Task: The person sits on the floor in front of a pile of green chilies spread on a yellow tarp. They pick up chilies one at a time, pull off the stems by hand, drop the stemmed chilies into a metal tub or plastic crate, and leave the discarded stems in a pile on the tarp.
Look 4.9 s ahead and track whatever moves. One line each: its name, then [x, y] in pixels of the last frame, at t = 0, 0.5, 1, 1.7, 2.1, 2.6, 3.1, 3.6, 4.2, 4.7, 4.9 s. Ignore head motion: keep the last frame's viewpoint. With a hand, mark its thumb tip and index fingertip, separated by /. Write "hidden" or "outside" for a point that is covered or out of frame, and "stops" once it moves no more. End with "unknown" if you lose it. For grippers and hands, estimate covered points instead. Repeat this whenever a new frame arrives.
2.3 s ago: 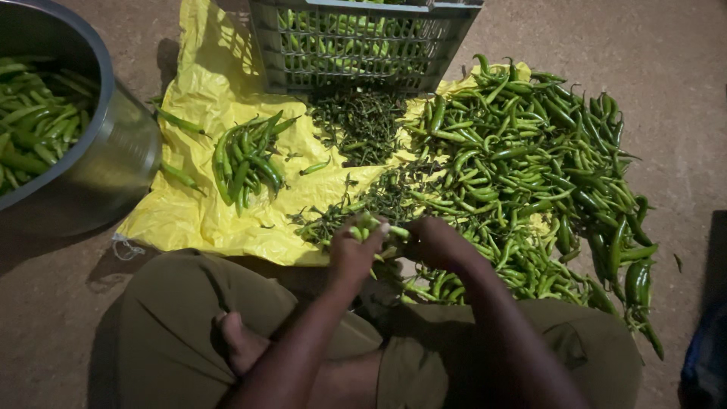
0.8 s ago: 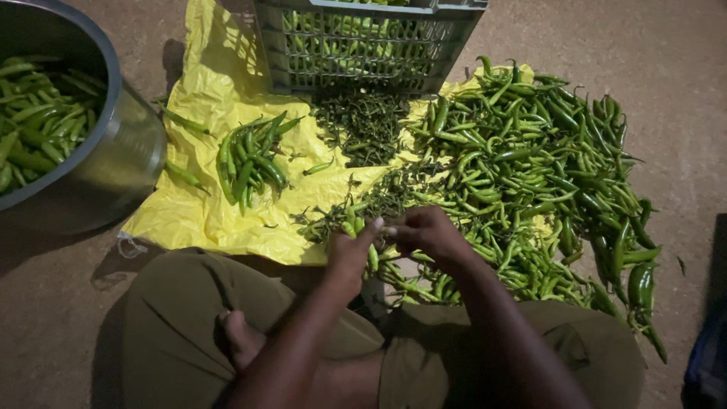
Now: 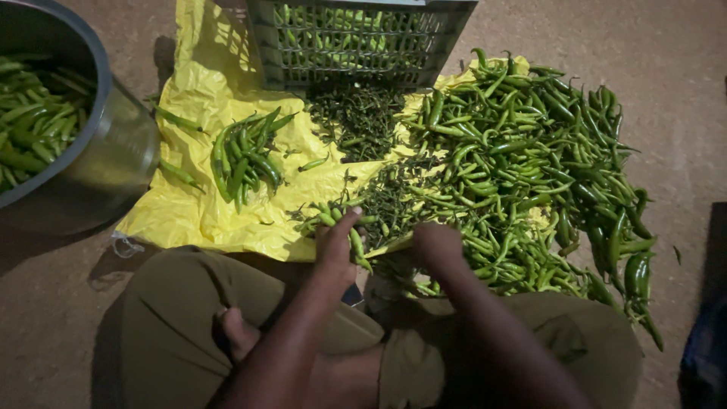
bunch of green chilies: [344, 228] [359, 233] [370, 243] [351, 232] [348, 233] [368, 242] [355, 233] [348, 228] stops
left hand: [358, 210]/[352, 213] [380, 229]/[378, 227] [388, 240]/[387, 238] [362, 225]/[358, 228] [361, 226]/[358, 227] [383, 241]/[374, 238] [373, 228]/[368, 233] [364, 219]/[359, 223] [363, 218]/[359, 221] [357, 216]/[352, 215] [359, 216]/[354, 215]
right hand: [418, 246]/[423, 243] [413, 219]/[409, 221] [399, 214]/[401, 225] [391, 219]/[393, 201] [377, 227]/[386, 225] [387, 219]/[381, 220] [393, 205]/[400, 218] [375, 245]/[384, 239] [375, 232]/[381, 233] [376, 231]/[373, 228] [381, 230]/[385, 229]

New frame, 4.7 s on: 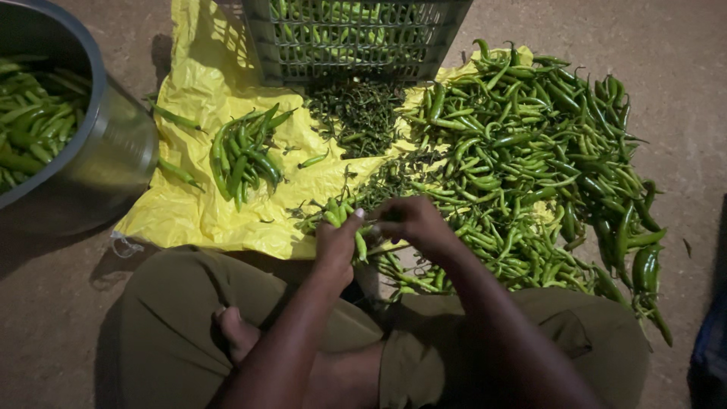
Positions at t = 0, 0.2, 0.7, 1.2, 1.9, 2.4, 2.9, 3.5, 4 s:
bunch of green chilies: [345, 222] [346, 222] [350, 226] [374, 232] [367, 234] [361, 229] [343, 223] [350, 220] [364, 226]
left hand: [360, 213]/[355, 212] [362, 212]/[356, 211] [368, 217]/[364, 222] [391, 228]/[387, 229] [386, 235]/[381, 234] [376, 229]/[374, 228] [358, 212]/[356, 212] [370, 222]/[366, 220] [382, 227]/[374, 221]
right hand: [378, 228]/[375, 224] [383, 226]/[387, 225] [455, 223]/[461, 222] [399, 216]/[400, 218] [393, 212]/[394, 212] [408, 203]/[425, 212] [391, 261]/[401, 251] [404, 253]/[406, 249] [399, 212]/[397, 215]

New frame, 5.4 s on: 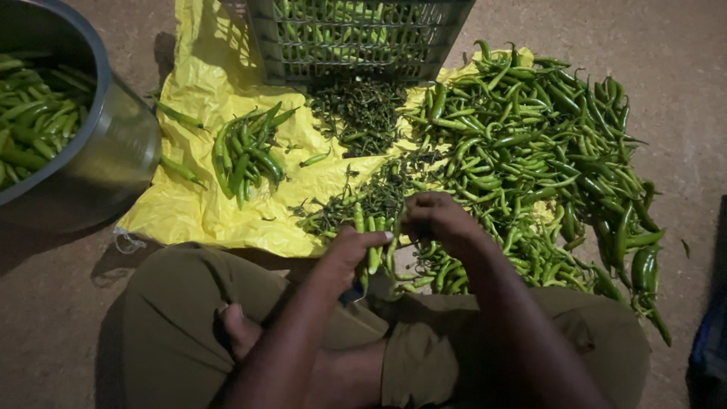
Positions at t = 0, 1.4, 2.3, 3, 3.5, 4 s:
bunch of green chilies: [370, 236] [349, 218] [257, 181] hidden hidden hidden
left hand: [388, 236]/[388, 238] [370, 213]/[358, 206] [249, 146]/[266, 147] [225, 265]/[205, 255] [375, 251]/[367, 222] [371, 246]/[377, 242]
right hand: [407, 214]/[408, 220] [388, 221]/[389, 228] [474, 234]/[480, 220] [435, 236]/[441, 233] [399, 230]/[401, 220] [381, 258]/[374, 244]

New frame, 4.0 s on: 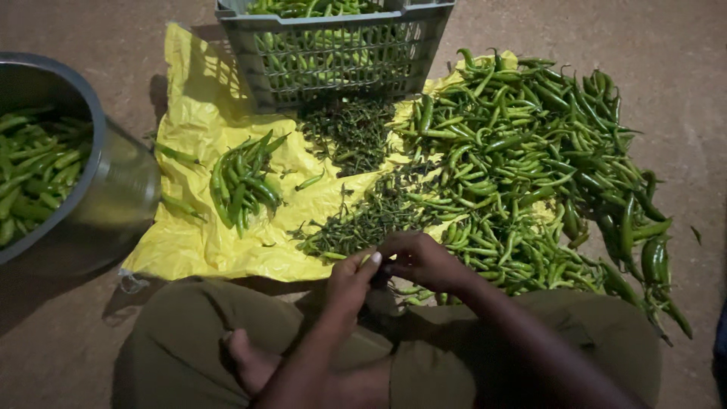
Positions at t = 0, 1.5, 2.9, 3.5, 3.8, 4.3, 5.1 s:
small bunch of green chilies: [365, 261] [366, 258] [381, 259] [371, 256] [366, 247] [373, 253] [370, 257]
left hand: [376, 260]/[382, 255] [366, 251]/[365, 256] [391, 252]/[395, 261] [390, 256]/[387, 250] [379, 246]/[373, 237] [387, 255]/[379, 245] [375, 250]/[370, 247]
right hand: [386, 271]/[377, 258] [373, 265]/[380, 263] [398, 232]/[397, 214] [401, 243]/[399, 242] [400, 236]/[402, 243] [392, 250]/[385, 241] [411, 262]/[427, 259]

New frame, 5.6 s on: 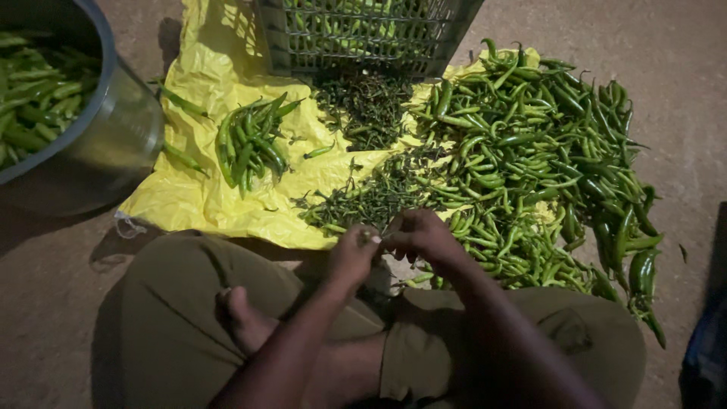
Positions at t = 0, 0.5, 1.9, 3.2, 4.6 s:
small bunch of green chilies: [366, 240] [372, 246] [375, 254] [351, 228] [369, 238]
left hand: [375, 239]/[374, 232] [383, 245]/[376, 244] [389, 242]/[388, 249] [367, 228]/[358, 220] [383, 242]/[380, 246]
right hand: [390, 243]/[393, 241] [404, 222]/[406, 227] [398, 227]/[402, 230] [383, 238]/[379, 227] [390, 226]/[392, 222]

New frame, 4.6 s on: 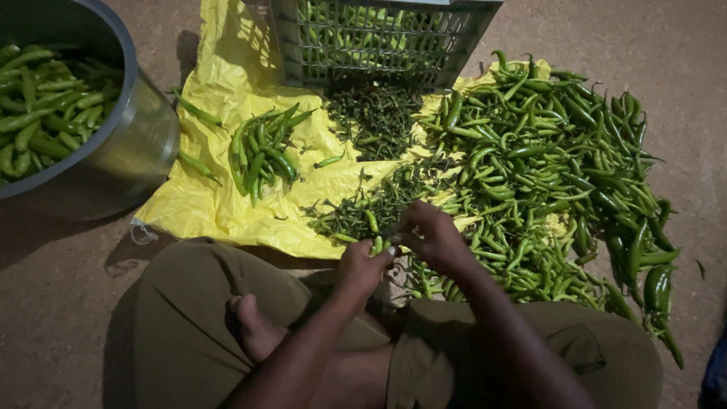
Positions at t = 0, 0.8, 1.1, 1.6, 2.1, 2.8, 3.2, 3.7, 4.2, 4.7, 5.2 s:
small bunch of green chilies: [377, 247] [356, 233] [368, 235] [375, 244] [366, 246] [359, 235] [369, 242] [364, 241] [364, 244] [362, 244] [371, 251]
left hand: [391, 251]/[388, 255] [370, 227]/[365, 227] [386, 237]/[379, 232] [389, 250]/[379, 236] [385, 246]/[379, 246] [377, 234]/[370, 225] [388, 241]/[387, 237] [376, 241]/[379, 221] [386, 246]/[379, 240] [381, 249]/[377, 243] [389, 254]/[388, 259]
right hand: [398, 236]/[400, 232] [388, 246]/[390, 251] [397, 227]/[392, 216] [407, 224]/[410, 223] [411, 256]/[419, 253] [391, 240]/[394, 240] [403, 223]/[411, 234] [424, 249]/[436, 246] [412, 248]/[420, 243] [397, 266]/[410, 262] [403, 230]/[409, 244]

